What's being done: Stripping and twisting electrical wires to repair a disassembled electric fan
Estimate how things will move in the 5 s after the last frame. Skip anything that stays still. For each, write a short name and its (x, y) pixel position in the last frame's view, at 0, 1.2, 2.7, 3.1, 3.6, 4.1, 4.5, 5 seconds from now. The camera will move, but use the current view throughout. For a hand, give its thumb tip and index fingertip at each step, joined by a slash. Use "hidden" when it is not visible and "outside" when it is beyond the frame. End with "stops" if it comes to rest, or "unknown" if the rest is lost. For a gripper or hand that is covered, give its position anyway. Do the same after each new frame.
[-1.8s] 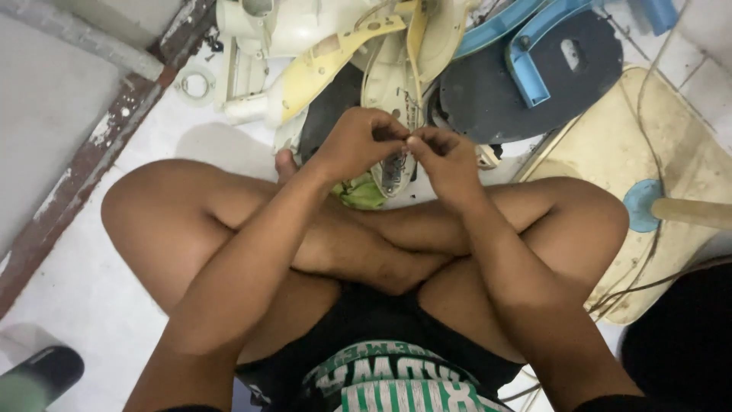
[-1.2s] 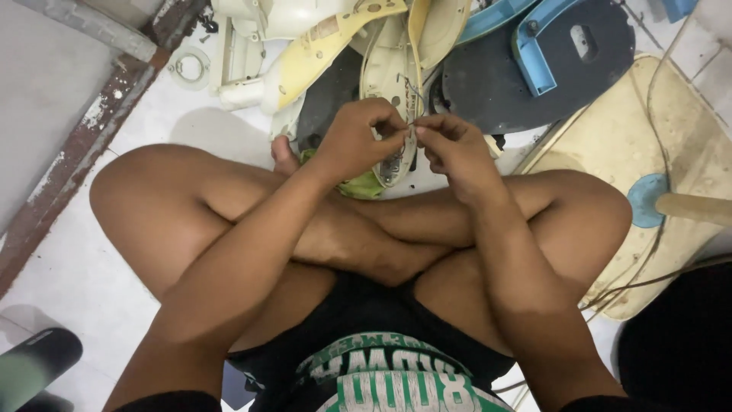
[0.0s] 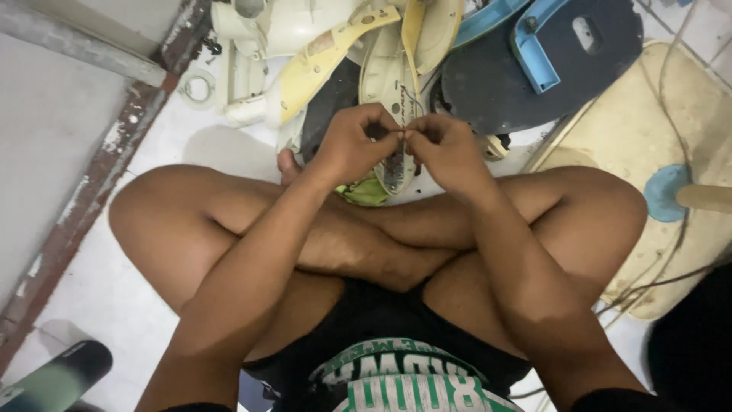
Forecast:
right hand: (409, 133)/(406, 137) (405, 137)/(396, 133) (396, 130)/(395, 128) (398, 131)/(394, 129) (396, 132)/(394, 129) (397, 128)/(394, 131) (395, 131)/(391, 133) (392, 136)/(387, 135)

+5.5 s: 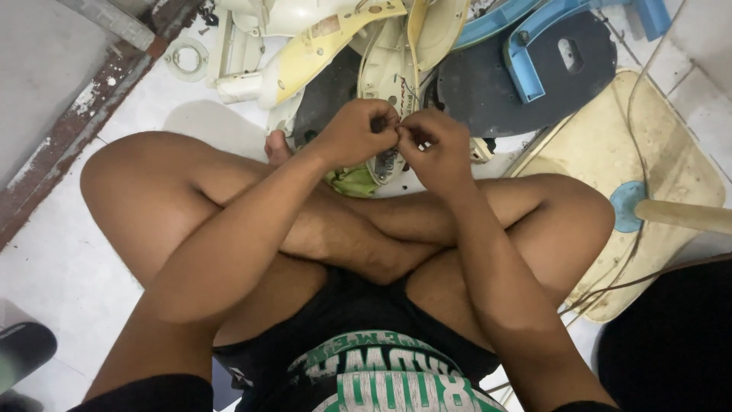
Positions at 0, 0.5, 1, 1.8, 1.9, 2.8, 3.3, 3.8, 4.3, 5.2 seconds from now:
right hand: (404, 126)/(401, 130) (408, 127)/(404, 126) (408, 127)/(405, 129) (414, 136)/(412, 135) (413, 135)/(410, 137) (417, 133)/(413, 128) (415, 131)/(410, 138) (414, 139)/(409, 148) (411, 138)/(406, 147) (413, 121)/(416, 120)

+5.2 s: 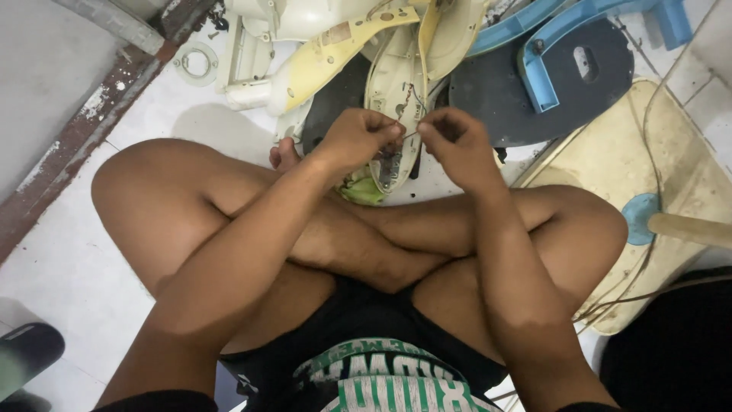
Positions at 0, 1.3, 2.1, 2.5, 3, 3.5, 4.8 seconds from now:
left hand: (396, 129)/(397, 133) (382, 109)/(374, 122) (392, 130)/(395, 132) (405, 139)/(402, 139) (400, 129)/(400, 138) (397, 139)/(399, 139) (393, 135)/(394, 137)
right hand: (421, 128)/(424, 127) (422, 141)/(415, 107) (414, 130)/(404, 118) (417, 132)/(413, 134) (415, 124)/(416, 129) (471, 129)/(462, 142) (412, 138)/(407, 137)

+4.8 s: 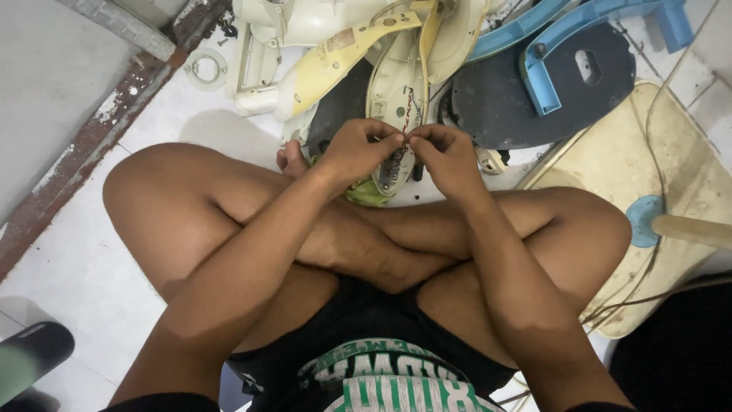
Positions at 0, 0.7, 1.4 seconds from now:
left hand: (396, 137)/(397, 139) (394, 139)/(395, 142) (404, 150)/(405, 142)

